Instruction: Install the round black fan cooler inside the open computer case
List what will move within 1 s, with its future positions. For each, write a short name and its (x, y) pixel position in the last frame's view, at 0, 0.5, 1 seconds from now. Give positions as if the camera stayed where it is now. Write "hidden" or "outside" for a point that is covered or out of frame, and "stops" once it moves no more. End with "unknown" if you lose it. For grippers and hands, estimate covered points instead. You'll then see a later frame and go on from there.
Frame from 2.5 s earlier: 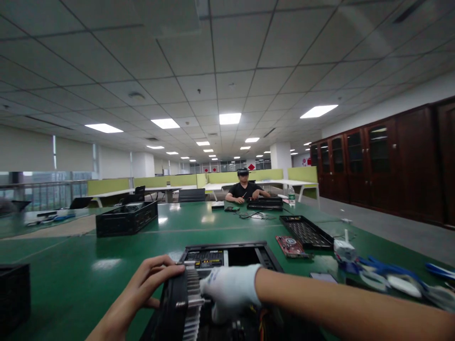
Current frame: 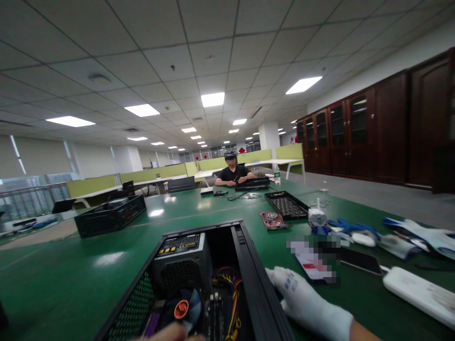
round black fan cooler: (181, 311) (181, 311) (196, 236)
open black computer case: (199, 286) (199, 286) (200, 250)

